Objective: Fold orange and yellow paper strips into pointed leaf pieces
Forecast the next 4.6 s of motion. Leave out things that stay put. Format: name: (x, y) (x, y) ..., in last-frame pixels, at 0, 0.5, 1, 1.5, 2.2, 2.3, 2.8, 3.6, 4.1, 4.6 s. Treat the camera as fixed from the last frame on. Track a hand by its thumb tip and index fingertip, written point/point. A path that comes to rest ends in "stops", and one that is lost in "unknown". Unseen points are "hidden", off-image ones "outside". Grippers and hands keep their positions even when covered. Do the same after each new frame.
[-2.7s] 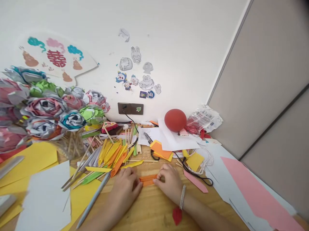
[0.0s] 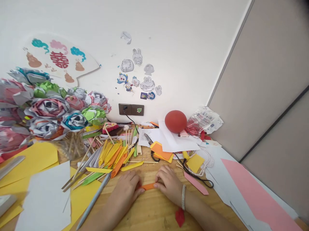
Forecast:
narrow folded orange paper leaf: (148, 187) (149, 187) (150, 188) (148, 187) (147, 191) (146, 192) (146, 194) (150, 189) (151, 189) (148, 172)
left hand: (140, 187)/(140, 188) (141, 191)/(141, 193) (141, 189)/(141, 196) (142, 192)/(139, 195) (147, 193)/(142, 203) (147, 192)/(141, 205) (149, 196)/(146, 206) (147, 189)/(137, 206) (147, 187)/(138, 206) (131, 182)/(141, 171)
right hand: (154, 186)/(156, 183) (153, 189)/(155, 185) (154, 186)/(154, 187) (156, 180)/(155, 185) (151, 190)/(152, 196) (150, 191)/(153, 198) (149, 192)/(149, 198) (152, 187)/(155, 191) (153, 188)/(155, 194) (160, 174)/(158, 171)

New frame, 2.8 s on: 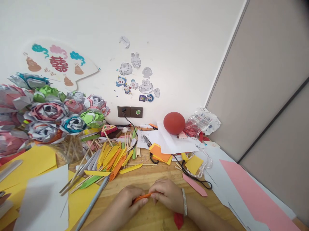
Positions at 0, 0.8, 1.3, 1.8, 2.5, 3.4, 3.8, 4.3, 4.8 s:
narrow folded orange paper leaf: (144, 196) (148, 191) (149, 191) (146, 174) (109, 164) (110, 169) stops
orange paper strip: (160, 153) (160, 153) (160, 153) (160, 153) (161, 157) (148, 183) (147, 184) (148, 183) (150, 182)
left hand: (148, 198)/(145, 209) (146, 191)/(136, 209) (146, 189)/(136, 209) (130, 184)/(140, 173) (120, 178)/(128, 173) (134, 183)/(139, 172) (145, 200)/(151, 196) (147, 205)/(154, 192) (143, 205)/(154, 191)
right hand: (148, 194)/(147, 200) (151, 190)/(154, 193) (152, 190)/(154, 197) (159, 176)/(157, 173) (170, 163)/(166, 162) (160, 180)/(158, 183) (157, 184)/(154, 185) (158, 183)/(152, 182) (155, 185)/(153, 182)

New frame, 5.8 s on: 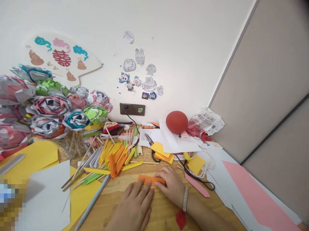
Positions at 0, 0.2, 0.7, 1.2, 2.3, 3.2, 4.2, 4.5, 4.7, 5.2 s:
orange paper strip: (152, 181) (152, 181) (151, 181) (151, 181) (151, 182) (149, 198) (151, 195) stops
right hand: (157, 183)/(155, 179) (157, 182)/(155, 179) (156, 183)/(151, 181) (155, 189)/(153, 189) (167, 191)/(163, 194) (157, 200)/(158, 193) (153, 204)/(149, 192) stops

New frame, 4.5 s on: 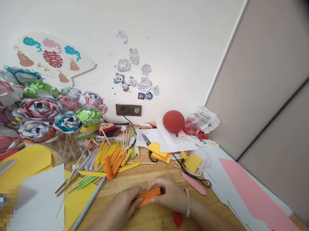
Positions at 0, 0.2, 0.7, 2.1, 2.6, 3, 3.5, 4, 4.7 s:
orange paper strip: (148, 196) (147, 195) (148, 196) (144, 189) (147, 188) (149, 196) (144, 201) (147, 199) (147, 193)
left hand: (142, 197)/(141, 207) (144, 202)/(143, 205) (144, 205)/(146, 204) (141, 193)/(140, 197) (136, 190)/(148, 180) (141, 197)/(148, 195) (135, 205)/(149, 204) (138, 216)/(142, 222) (143, 204)/(142, 208)
right hand: (150, 204)/(147, 193) (150, 203)/(147, 194) (150, 205)/(146, 194) (154, 186)/(156, 187) (152, 185)/(155, 189) (154, 190)/(149, 192) (150, 212)/(148, 210) (156, 217)/(151, 213) (150, 207)/(153, 204)

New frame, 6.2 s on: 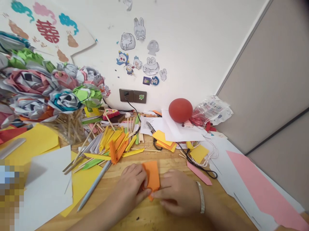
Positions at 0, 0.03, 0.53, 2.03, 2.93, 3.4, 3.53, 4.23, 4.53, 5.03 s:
left hand: (148, 189)/(145, 189) (148, 189)/(145, 189) (142, 176)/(144, 173) (144, 186)/(151, 191) (148, 188)/(145, 192) (150, 187)/(146, 190) stops
right hand: (162, 200)/(153, 198) (161, 202)/(152, 199) (158, 206)/(153, 208) (159, 180)/(158, 183) (155, 190)/(160, 188) (157, 188)/(160, 188) (156, 189)/(159, 188) (156, 201)/(152, 201) (159, 206)/(152, 205) (162, 204)/(156, 202)

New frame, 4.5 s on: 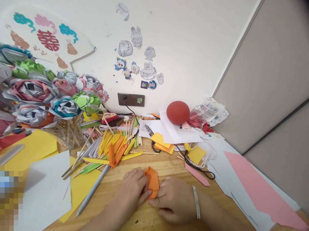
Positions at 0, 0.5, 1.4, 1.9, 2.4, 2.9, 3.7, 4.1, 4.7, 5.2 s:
orange paper strip: (152, 182) (153, 181) (151, 184) (150, 177) (150, 175) (149, 174) (149, 174) (150, 174) (145, 188) (144, 185)
left hand: (149, 189)/(145, 193) (149, 190)/(145, 192) (141, 184)/(146, 179) (141, 178)/(140, 186) (139, 179)/(139, 185) (141, 175)/(140, 181) (140, 175)/(135, 180) (140, 176)/(134, 180) (143, 177)/(145, 181) (140, 174)/(147, 171)
right hand: (158, 209)/(151, 208) (161, 206)/(155, 205) (159, 201)/(162, 189) (161, 179)/(162, 181) (156, 181)/(158, 183) (156, 177)/(159, 179) (155, 182)/(150, 181) (167, 181)/(158, 181) (160, 180)/(149, 179) (158, 181)/(153, 179)

